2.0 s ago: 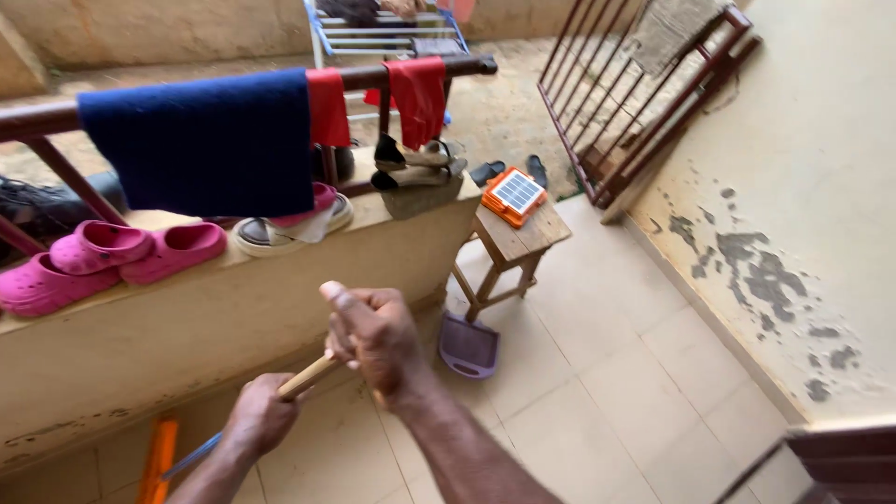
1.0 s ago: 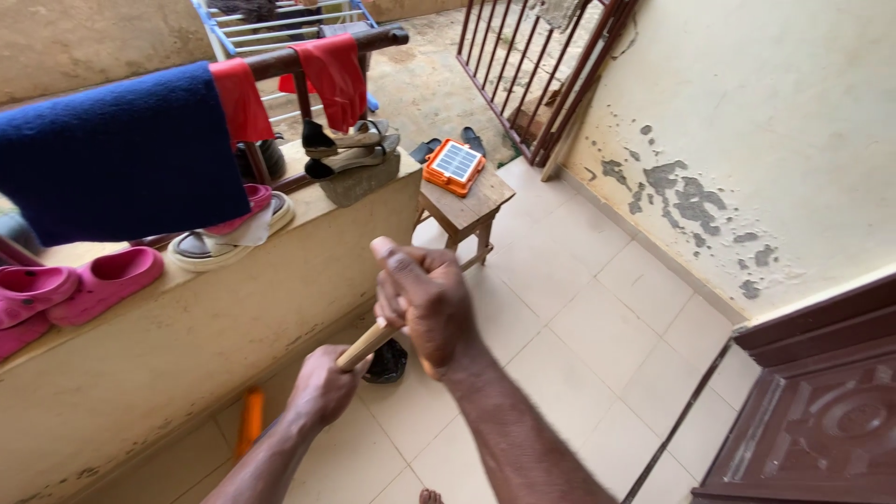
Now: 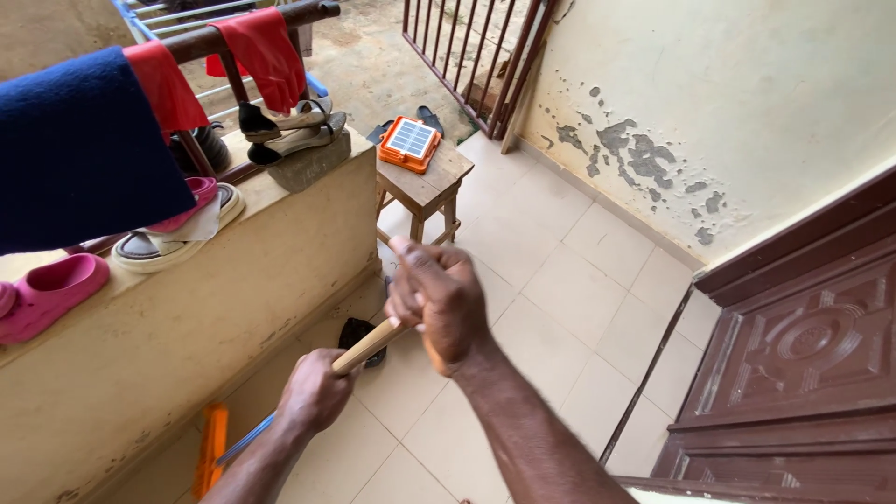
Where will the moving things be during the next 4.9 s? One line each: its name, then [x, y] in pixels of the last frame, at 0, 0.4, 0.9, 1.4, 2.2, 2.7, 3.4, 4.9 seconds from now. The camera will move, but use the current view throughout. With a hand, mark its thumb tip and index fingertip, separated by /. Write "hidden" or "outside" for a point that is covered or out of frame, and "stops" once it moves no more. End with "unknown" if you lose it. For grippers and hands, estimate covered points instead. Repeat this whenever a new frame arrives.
orange broom with wooden handle: [343, 364] [355, 363] [456, 347] [466, 402] [498, 396] [618, 372] [560, 364] [706, 393]
left hand: [361, 362]/[351, 376] [373, 356]/[368, 373] [442, 345]/[435, 353] [459, 394]/[452, 403] [468, 391]/[461, 397] [583, 359]/[567, 372] [540, 352]/[527, 351] [664, 388]/[613, 397]
right hand: [401, 243]/[429, 299] [389, 261]/[419, 307] [553, 237]/[576, 297] [542, 309]/[560, 363] [605, 328]/[622, 392] [800, 314]/[803, 386] [713, 298]/[716, 364] outside

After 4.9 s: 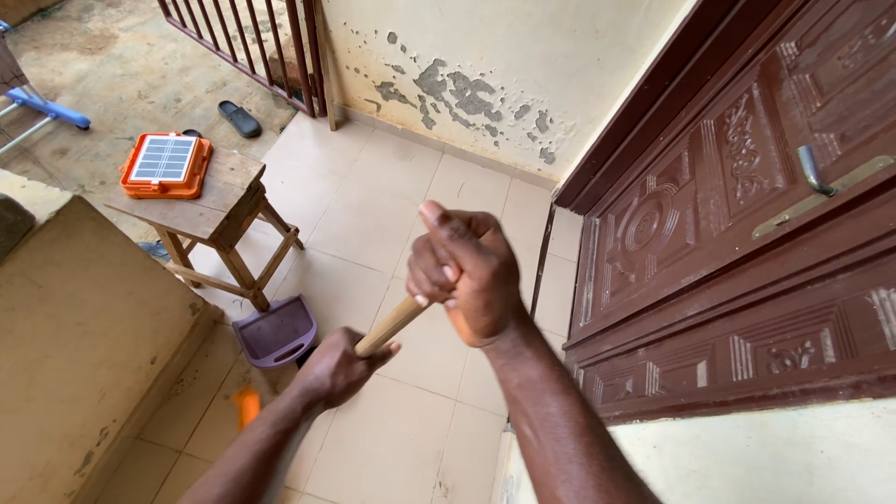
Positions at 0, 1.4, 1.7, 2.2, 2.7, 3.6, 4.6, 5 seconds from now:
orange broom with wooden handle: [367, 346] [378, 374] [417, 346] [410, 353] [412, 350] [447, 367] [468, 371] [470, 372]
left hand: [398, 350]/[366, 378] [397, 375]/[365, 406] [431, 344]/[401, 379] [422, 351]/[391, 390] [429, 352]/[403, 389] [465, 378]/[435, 407] [476, 386]/[449, 412] [466, 396]/[447, 419]
right hand: [436, 207]/[461, 273] [425, 252]/[460, 303] [470, 220]/[505, 275] [460, 194]/[497, 250] [444, 189]/[459, 243] [482, 220]/[489, 266] [502, 238]/[511, 282] [501, 239]/[509, 286]

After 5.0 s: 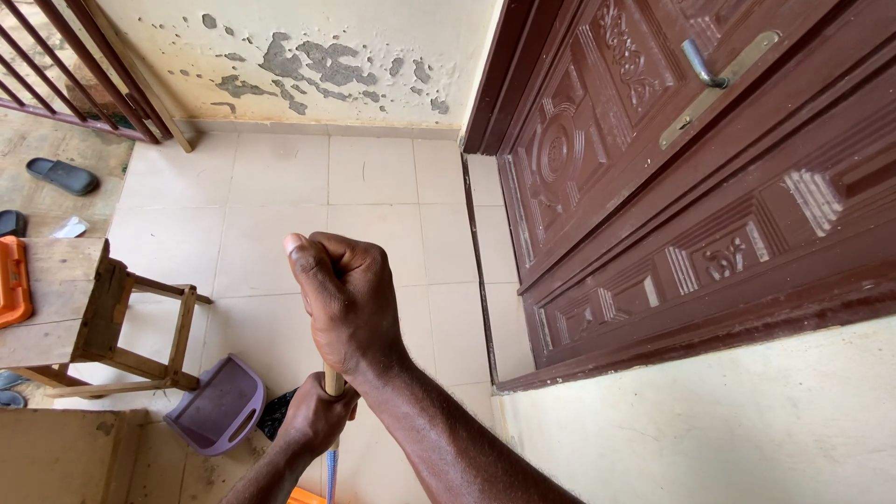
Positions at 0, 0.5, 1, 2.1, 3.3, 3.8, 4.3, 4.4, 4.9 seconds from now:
orange broom with wooden handle: [335, 385] [325, 405] [294, 430] hidden outside outside outside outside outside
left hand: [360, 388]/[344, 419] [355, 408]/[335, 438] [328, 432]/[315, 447] [306, 465]/[300, 460] outside outside outside outside outside
right hand: [290, 241]/[322, 299] [298, 246]/[316, 304] [274, 238]/[284, 309] [272, 296]/[246, 362] outside unknown

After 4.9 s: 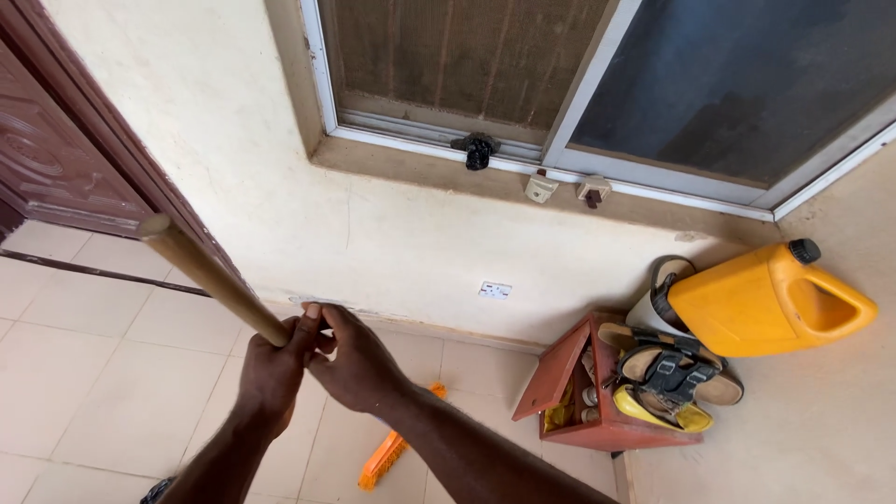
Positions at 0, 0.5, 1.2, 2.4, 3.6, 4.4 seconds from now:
orange broom with wooden handle: [277, 333] [261, 336] [222, 303] [312, 326] [220, 278] [224, 237]
left hand: [311, 311]/[329, 333] [250, 279]/[261, 310] [177, 186]/[172, 244] [131, 177]/[123, 240] [73, 199]/[62, 212] [181, 143]/[172, 185]
right hand: [301, 356]/[307, 311] [249, 355]/[264, 312] [186, 315]/[211, 333] [180, 290]/[204, 313] [86, 233]/[103, 251] [210, 247]/[229, 267]

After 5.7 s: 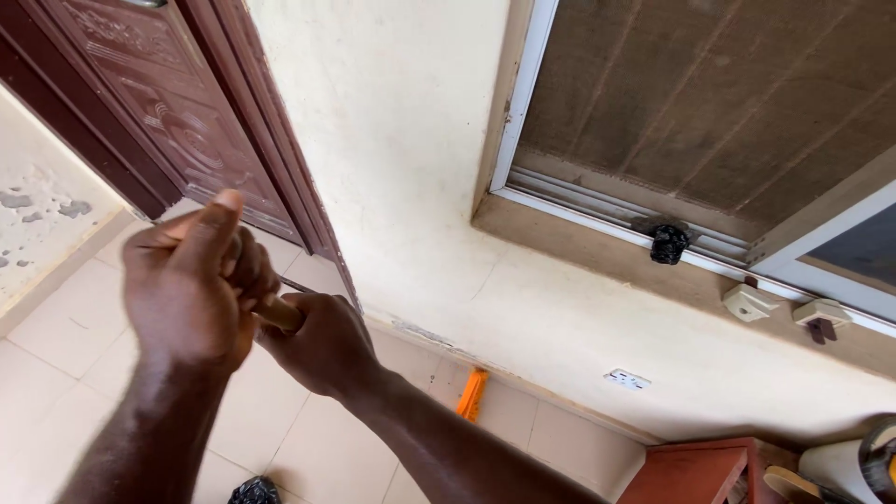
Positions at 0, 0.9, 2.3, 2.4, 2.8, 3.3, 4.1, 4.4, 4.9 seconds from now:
orange broom with wooden handle: [284, 316] [260, 293] [270, 310] [248, 322] [126, 316] [288, 304] [302, 378] [231, 329] [448, 317]
left hand: [234, 206]/[215, 275] [218, 170]/[193, 245] [229, 208]/[221, 275] [204, 212]/[206, 281] [31, 197]/[35, 290] [235, 206]/[223, 261] [67, 258]/[91, 319] [161, 232]/[170, 288] [464, 308]/[463, 322]
right hand: [251, 319]/[278, 343] [238, 293]/[265, 329] [254, 311]/[277, 343] [226, 311]/[254, 341] [100, 320]/[133, 338] [270, 305]/[297, 338] [161, 365]/[186, 378] [197, 345]/[230, 347] [448, 265]/[433, 208]

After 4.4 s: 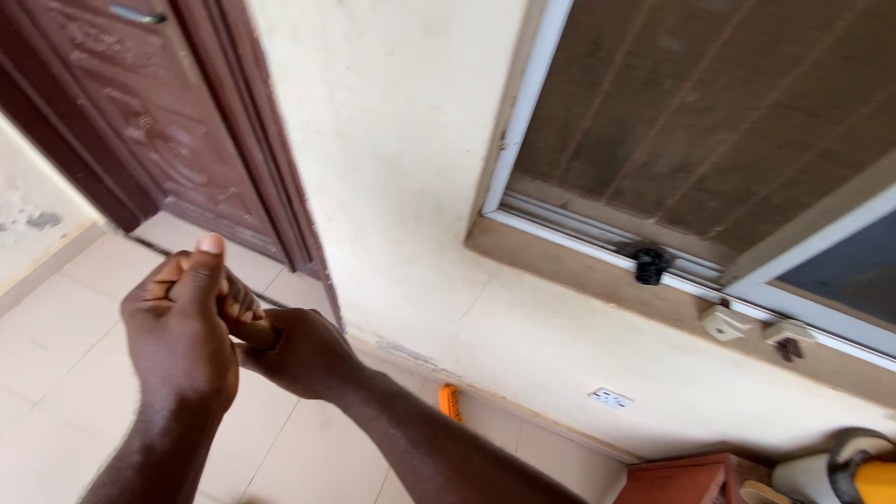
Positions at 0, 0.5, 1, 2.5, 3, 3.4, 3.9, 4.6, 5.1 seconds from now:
orange broom with wooden handle: [262, 337] [470, 331] [652, 413] [817, 462] [635, 362] [598, 366] [638, 384] [555, 361] [564, 389]
left hand: [209, 243]/[215, 296] [481, 323]/[480, 336] [627, 409]/[609, 399] [747, 449]/[719, 461] [605, 358]/[580, 380] [567, 365]/[553, 377] [607, 377]/[586, 398] [530, 357]/[518, 373] [535, 383]/[522, 395]
right hand: [226, 352]/[254, 356] [480, 281]/[464, 228] [780, 295]/[754, 351] outside [750, 269]/[761, 326] [713, 298]/[730, 354] [779, 301]/[786, 361] [651, 302]/[668, 354] [688, 347]/[703, 404]

